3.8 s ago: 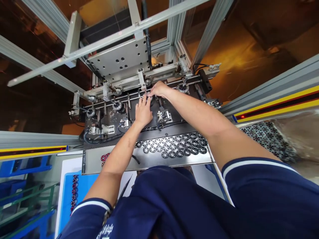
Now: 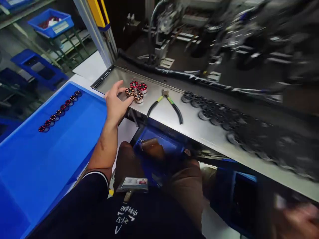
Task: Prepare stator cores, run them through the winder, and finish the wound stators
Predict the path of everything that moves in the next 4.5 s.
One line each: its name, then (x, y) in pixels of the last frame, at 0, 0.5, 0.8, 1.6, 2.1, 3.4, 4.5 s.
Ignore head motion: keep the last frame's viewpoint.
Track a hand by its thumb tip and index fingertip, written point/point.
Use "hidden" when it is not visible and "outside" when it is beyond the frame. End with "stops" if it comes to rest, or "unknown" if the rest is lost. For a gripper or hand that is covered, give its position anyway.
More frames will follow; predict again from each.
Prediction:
copper-wound stator: (130, 93) (94, 95) (134, 211) outside outside outside outside
left hand: (131, 97)/(123, 81) (105, 92)/(96, 81) (142, 220)/(118, 193) outside outside outside outside

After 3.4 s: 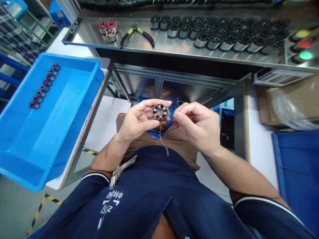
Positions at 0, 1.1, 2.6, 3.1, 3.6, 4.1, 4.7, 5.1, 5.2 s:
copper-wound stator: (160, 112) (164, 121) (163, 119) (170, 127) (171, 119) (169, 118) (172, 110) (174, 112) (174, 114)
left hand: (161, 126)/(164, 103) (171, 129)/(169, 110) (172, 128)/(170, 107) (177, 139)/(179, 121) (183, 134)/(179, 107) (183, 136)/(169, 107) (164, 117)/(179, 108) (158, 122)/(162, 114) (160, 125)/(158, 111)
right hand: (172, 111)/(178, 119) (177, 108)/(177, 114) (173, 129)/(173, 132) (172, 142)/(172, 135) (179, 127)/(179, 131) (184, 117)/(178, 123) (182, 112)/(182, 117) (186, 106)/(185, 116) (186, 108)/(185, 117)

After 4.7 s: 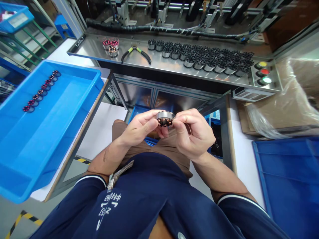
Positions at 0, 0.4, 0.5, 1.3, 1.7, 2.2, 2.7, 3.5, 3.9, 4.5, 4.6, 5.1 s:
copper-wound stator: (165, 118) (166, 120) (166, 121) (165, 126) (164, 127) (159, 124) (159, 119) (160, 124) (156, 120) (161, 116) (158, 119) (161, 118)
left hand: (158, 124)/(171, 117) (153, 128)/(156, 121) (154, 130)/(153, 119) (171, 140)/(162, 117) (170, 139)/(165, 118) (164, 139)/(161, 120) (159, 119)/(161, 117) (147, 131)/(153, 113) (153, 127)/(165, 121) (159, 124)/(167, 112) (154, 126)/(161, 105) (163, 130)/(165, 110)
right hand: (173, 120)/(173, 125) (176, 115)/(175, 123) (176, 117)/(175, 124) (172, 119)/(170, 127) (168, 121)/(168, 127) (168, 116)/(168, 124) (164, 128)/(167, 125) (170, 119)/(165, 124) (166, 119)/(162, 126) (175, 113)/(173, 124) (177, 111)/(175, 123) (176, 110)/(177, 123)

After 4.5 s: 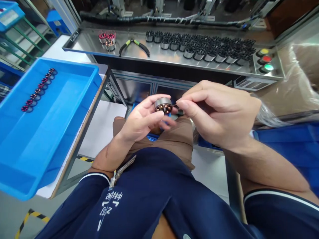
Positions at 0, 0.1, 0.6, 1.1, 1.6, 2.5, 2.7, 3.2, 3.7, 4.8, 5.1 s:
copper-wound stator: (163, 106) (161, 109) (163, 109) (162, 106) (163, 109) (164, 111) (164, 113) (156, 117) (128, 103) (142, 108) (139, 109)
green and black wire cutters: (134, 45) (134, 45) (134, 45) (134, 45) (134, 45) (134, 45) (134, 45) (134, 45) (129, 42) (161, 137) (162, 133)
left hand: (162, 113)/(169, 102) (158, 116)/(163, 95) (166, 119)/(167, 101) (164, 117)/(162, 102) (165, 123)/(163, 100) (169, 124)/(169, 102) (169, 125)/(169, 104) (159, 124)/(169, 110) (133, 113)/(129, 97) (147, 116)/(142, 99) (145, 117)/(139, 100)
right hand: (178, 100)/(177, 112) (180, 98)/(179, 111) (179, 98)/(181, 111) (177, 99)/(178, 111) (176, 106)/(157, 114) (171, 111)/(173, 118) (175, 111)/(177, 118) (165, 119)/(166, 121) (137, 49)/(141, 41) (155, 154)/(157, 130) (160, 141)/(155, 123)

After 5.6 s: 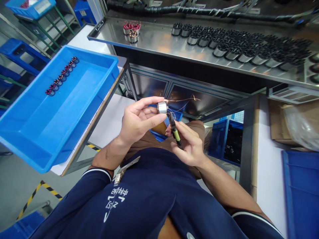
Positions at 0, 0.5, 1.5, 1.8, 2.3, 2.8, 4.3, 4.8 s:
copper-wound stator: (162, 108) (162, 109) (162, 114) (163, 112) (163, 116) (163, 116) (161, 115) (160, 112)
green and black wire cutters: (175, 131) (175, 127) (176, 130) (176, 133) (176, 132) (177, 121) (181, 136) (183, 129)
left hand: (167, 117)/(164, 99) (167, 117)/(164, 100) (167, 115)/(167, 108) (168, 116)/(168, 109) (167, 120)/(170, 111) (168, 124)/(170, 108) (159, 124)/(158, 104) (158, 117)/(165, 107)
right hand: (171, 141)/(170, 119) (172, 137)/(169, 118) (172, 138)/(171, 117) (173, 141)/(173, 119) (173, 139)/(171, 117) (173, 134)/(172, 112) (179, 155)/(171, 128) (180, 145)/(177, 119)

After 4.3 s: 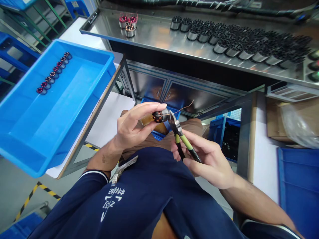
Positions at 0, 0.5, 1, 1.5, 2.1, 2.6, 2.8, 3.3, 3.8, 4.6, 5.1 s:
copper-wound stator: (160, 116) (159, 112) (145, 102) (141, 104) (59, 91) (32, 99) (36, 86) (36, 97) stops
copper-wound stator: (130, 31) (130, 31) (130, 31) (130, 31) (130, 31) (130, 31) (130, 31) (126, 32) (114, 23) (159, 103) (170, 112)
green and black wire cutters: (181, 137) (183, 130) (188, 130) (185, 129) (153, 28) (149, 31) (149, 36) (154, 32) stops
left hand: (159, 124)/(158, 105) (157, 118)/(166, 107) (140, 110)/(144, 80) (136, 104)/(140, 82) (64, 91)/(46, 82) (31, 87)/(28, 94) (37, 67)/(28, 72) (129, 39)/(124, 20) (125, 29)/outside (166, 120)/(137, 62) (176, 126)/(165, 73)
right hand: (180, 156)/(171, 129) (180, 145)/(177, 119) (184, 146)/(181, 121) (179, 142)/(176, 120) (152, 38)/(157, 24) (151, 40)/(151, 40) (149, 34)/(151, 35) (156, 11)/outside outside (164, 111)/(168, 115) (168, 138)/(162, 131)

